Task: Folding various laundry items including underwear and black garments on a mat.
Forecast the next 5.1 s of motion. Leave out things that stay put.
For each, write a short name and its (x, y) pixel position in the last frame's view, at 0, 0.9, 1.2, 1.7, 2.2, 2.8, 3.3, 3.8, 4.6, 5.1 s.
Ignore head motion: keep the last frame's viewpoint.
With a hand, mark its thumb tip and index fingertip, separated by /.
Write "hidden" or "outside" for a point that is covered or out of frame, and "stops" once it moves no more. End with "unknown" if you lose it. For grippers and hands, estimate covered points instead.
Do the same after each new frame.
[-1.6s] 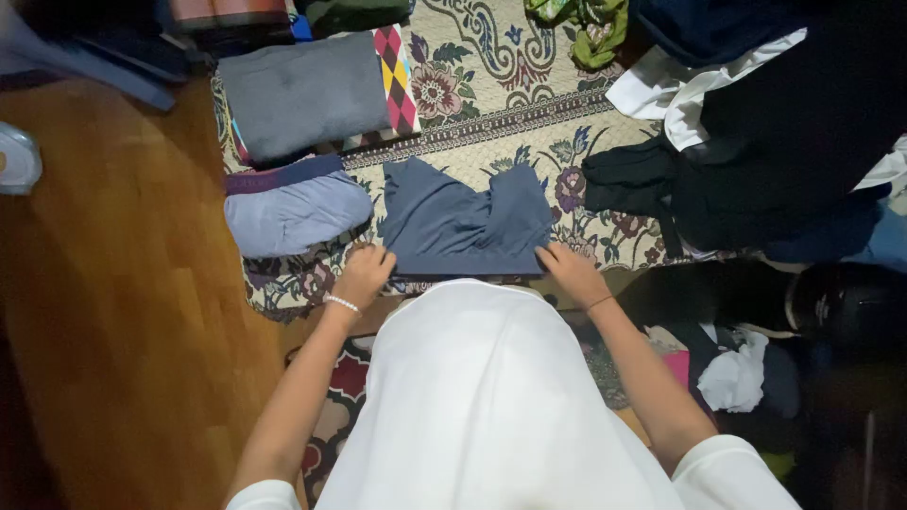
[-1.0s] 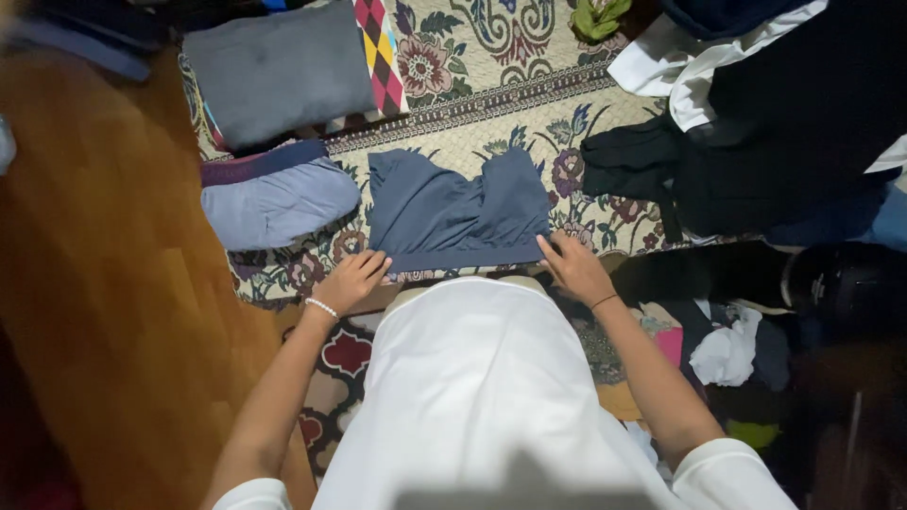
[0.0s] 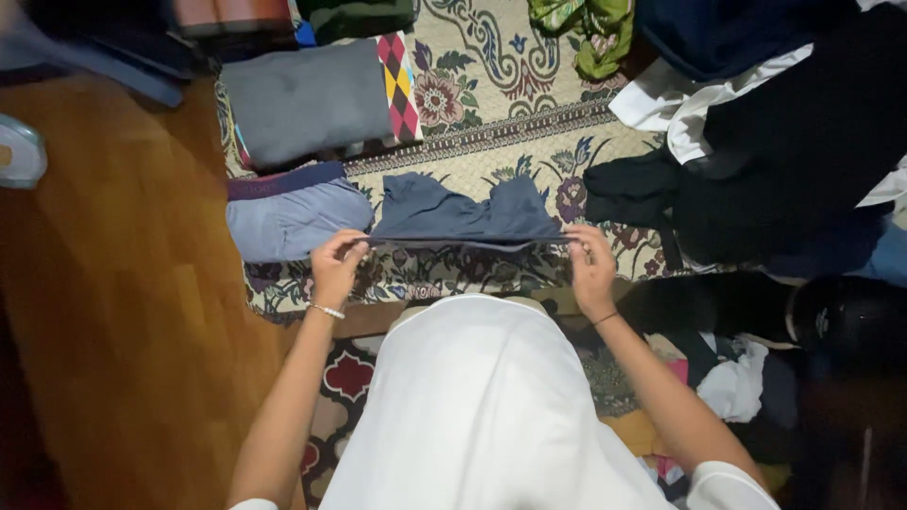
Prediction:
slate gray boxer briefs: (465, 220) (432, 287) (446, 268) (462, 267) (512, 167) (519, 151) (526, 160) (520, 107) (493, 202) (494, 195)
left hand: (368, 246)/(368, 241) (463, 223)/(448, 225) (462, 224)/(455, 217) (475, 209)/(445, 190) (509, 231)/(472, 160) (459, 139)/(485, 98) (447, 202)/(470, 178) (409, 96)/(447, 67) (464, 259)/(464, 247) (462, 162)/(452, 157)
right hand: (572, 243)/(569, 239) (466, 256)/(473, 245) (466, 237)/(473, 226) (467, 214)/(448, 206) (575, 127)/(573, 116) (639, 92)/(640, 89) (629, 121)/(634, 109) (628, 71)/(633, 60) (549, 255)/(548, 249) (537, 159)/(539, 152)

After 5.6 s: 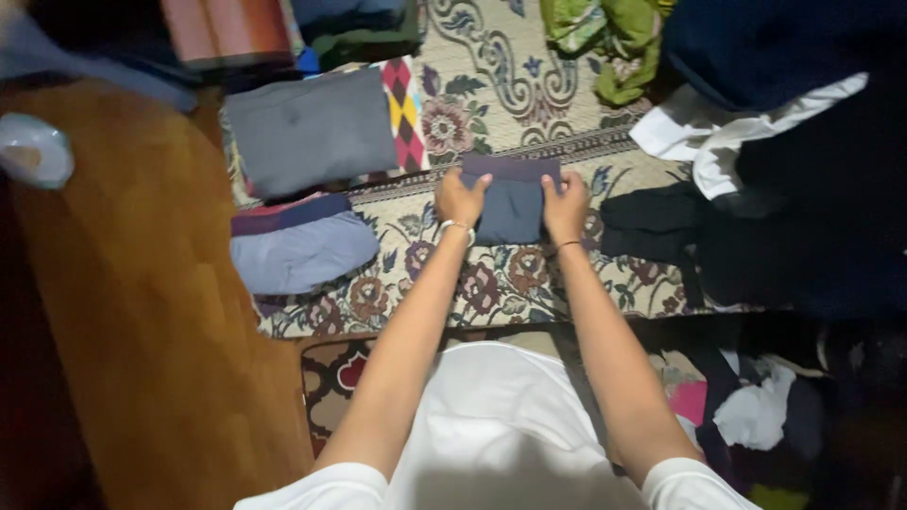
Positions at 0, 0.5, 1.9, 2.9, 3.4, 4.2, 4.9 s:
slate gray boxer briefs: (510, 201) (481, 198) (297, 237) stops
small black garment: (648, 222) (648, 222) (648, 222) (534, 223) (566, 223) (516, 251) (545, 235)
left hand: (489, 178)/(458, 171) (444, 193)/(426, 187) (420, 312)/(422, 277) (491, 258)/(494, 241) (528, 224)/(518, 214) (449, 215)/(451, 203) (446, 200)/(454, 195)
right hand: (544, 178)/(558, 181) (521, 194)/(530, 191) (557, 250)/(579, 223) (557, 255)/(546, 244) (562, 279)/(555, 268) (561, 244)/(576, 218) (655, 217)/(657, 203)

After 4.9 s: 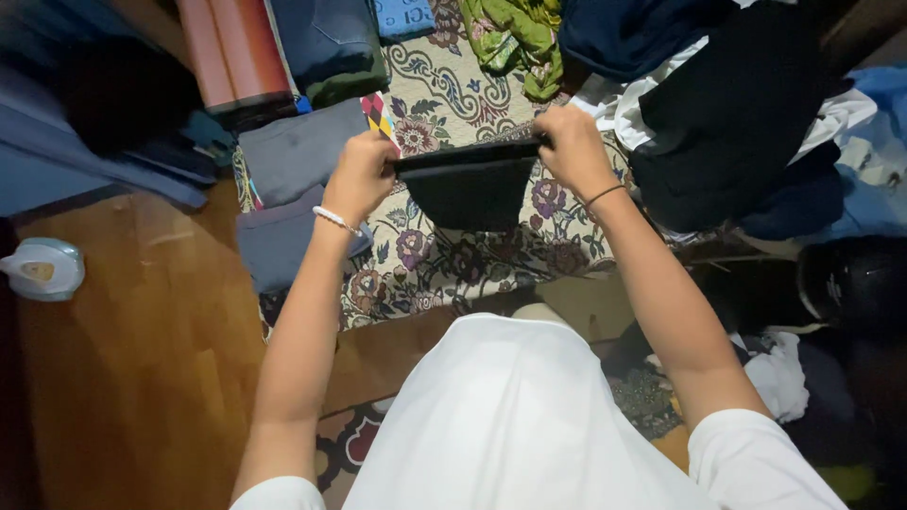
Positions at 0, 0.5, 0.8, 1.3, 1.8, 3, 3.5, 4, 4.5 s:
small black garment: (468, 184) (461, 144) (475, 240) (482, 239) (479, 223) (481, 235) (481, 238) (481, 243) (479, 195)
left hand: (387, 167)/(392, 162) (384, 167)/(380, 154) (430, 307)/(427, 293) (428, 269)/(431, 264) (437, 203)/(423, 208) (450, 279)/(448, 256) (442, 279)/(445, 263) (437, 271)/(437, 256) (418, 241)/(427, 224)
right hand: (540, 153)/(536, 141) (544, 150)/(544, 137) (539, 279)/(535, 263) (539, 254)/(533, 258) (516, 188)/(527, 179) (533, 253)/(535, 238) (518, 261)/(525, 223) (537, 252)/(526, 241) (546, 214)/(534, 200)

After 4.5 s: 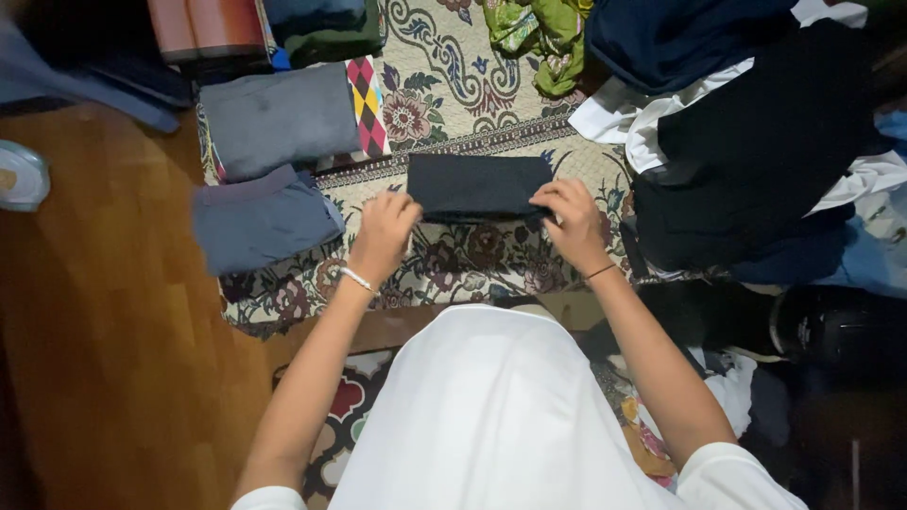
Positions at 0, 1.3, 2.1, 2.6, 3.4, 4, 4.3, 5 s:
small black garment: (478, 187) (485, 200) (496, 197) (487, 198) (470, 193) (460, 194) (451, 189) (469, 185)
left hand: (404, 227)/(416, 210) (433, 171)/(427, 176) (467, 192)/(461, 170) (505, 238)/(496, 208) (463, 210)/(463, 230) (451, 214)/(461, 228) (438, 211)/(421, 215) (459, 212)/(446, 208)
right hand: (547, 218)/(536, 202) (533, 184)/(542, 184) (522, 189)/(536, 160) (530, 195)/(538, 182) (488, 177)/(483, 166) (457, 166)/(478, 161) (458, 170)/(469, 153) (472, 191)/(484, 184)

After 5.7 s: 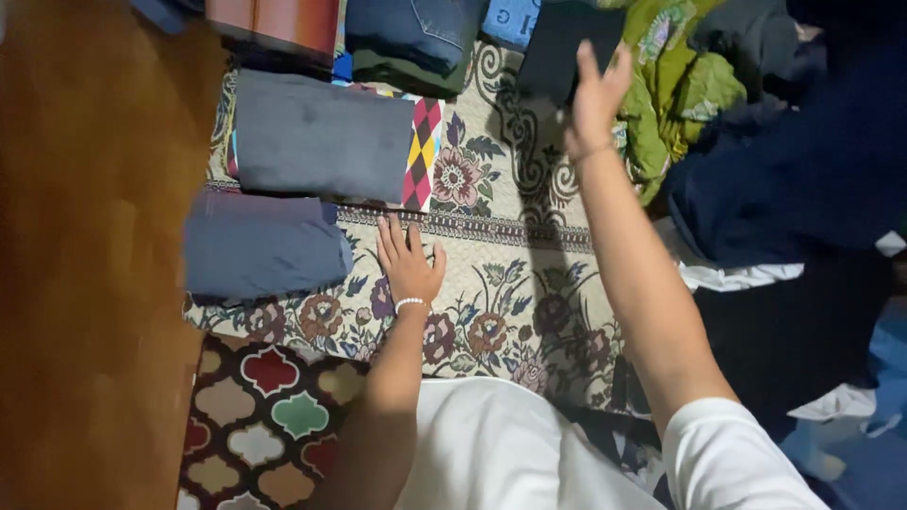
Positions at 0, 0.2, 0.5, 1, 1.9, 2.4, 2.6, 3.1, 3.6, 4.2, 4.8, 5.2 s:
small black garment: (567, 51) (534, 3) (519, 8) (522, 18) outside stops
large black garment: (794, 337) (794, 337) (794, 337) (794, 337) (794, 337) (794, 337) (797, 354) (811, 389) (701, 370) (741, 375) (627, 323) (614, 345)
left hand: (436, 248)/(411, 226) (434, 246)/(410, 228) (431, 241)/(407, 223) (430, 241)/(405, 220) (439, 255)/(415, 233) (438, 261)/(418, 228) (438, 270)/(428, 226) (427, 317)/(420, 278) (471, 356)/(484, 329) (567, 362)/(582, 348) (350, 309)/(341, 303) (284, 341)/(280, 336)
right hand: (584, 46)/(605, 36) outside outside (549, 7)/(558, 7) (508, 236)/(524, 202) (667, 364)/(725, 353) (681, 378)/(734, 364) (664, 379)/(658, 372) (529, 464)/(518, 445) (788, 415)/(803, 411) (767, 386)/(799, 365) (706, 437)/(712, 430)

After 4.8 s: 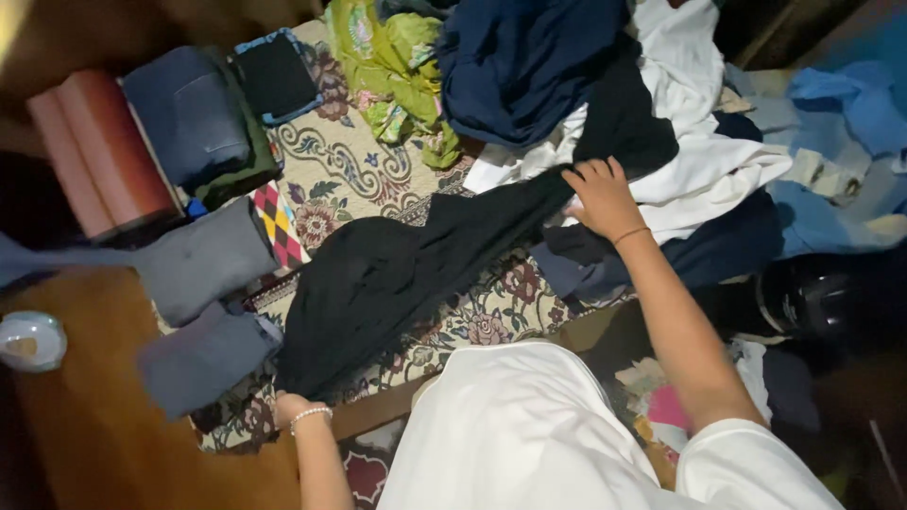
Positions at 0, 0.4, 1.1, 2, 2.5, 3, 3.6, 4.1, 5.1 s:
large black garment: (446, 248) (436, 271) (407, 296) (242, 383) (167, 317) (228, 290) (402, 300) (369, 329) (301, 374)
left hand: (281, 391)/(281, 393) (241, 446)/(247, 447) (287, 398)/(267, 396) (175, 347)/(153, 333) outside outside (288, 388)/(282, 371) (312, 408)/(309, 394) (170, 414)/(125, 436)
right hand: (571, 205)/(566, 171) (546, 283)/(547, 273) (395, 229)/(405, 208) (109, 389)/(47, 355) (362, 302)/(359, 281) (505, 239)/(499, 227) (559, 334)/(539, 313) (416, 390)/(412, 357) (360, 342)/(331, 328)

